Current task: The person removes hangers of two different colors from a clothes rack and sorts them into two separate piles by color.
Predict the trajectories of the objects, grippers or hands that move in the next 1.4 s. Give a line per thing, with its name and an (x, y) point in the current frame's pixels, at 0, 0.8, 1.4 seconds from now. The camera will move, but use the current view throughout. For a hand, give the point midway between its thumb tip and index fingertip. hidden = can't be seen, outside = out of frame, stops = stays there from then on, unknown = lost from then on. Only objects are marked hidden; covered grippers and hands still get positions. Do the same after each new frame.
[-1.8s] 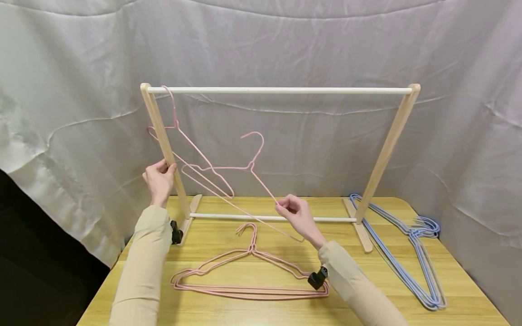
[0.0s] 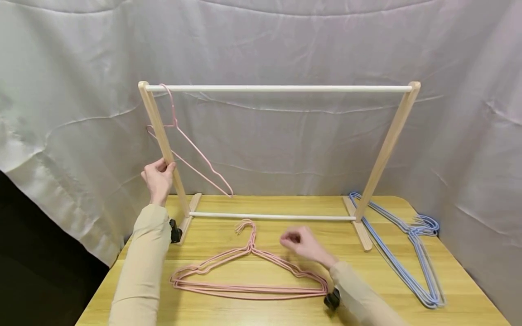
right hand: (279, 241) (208, 162) unknown

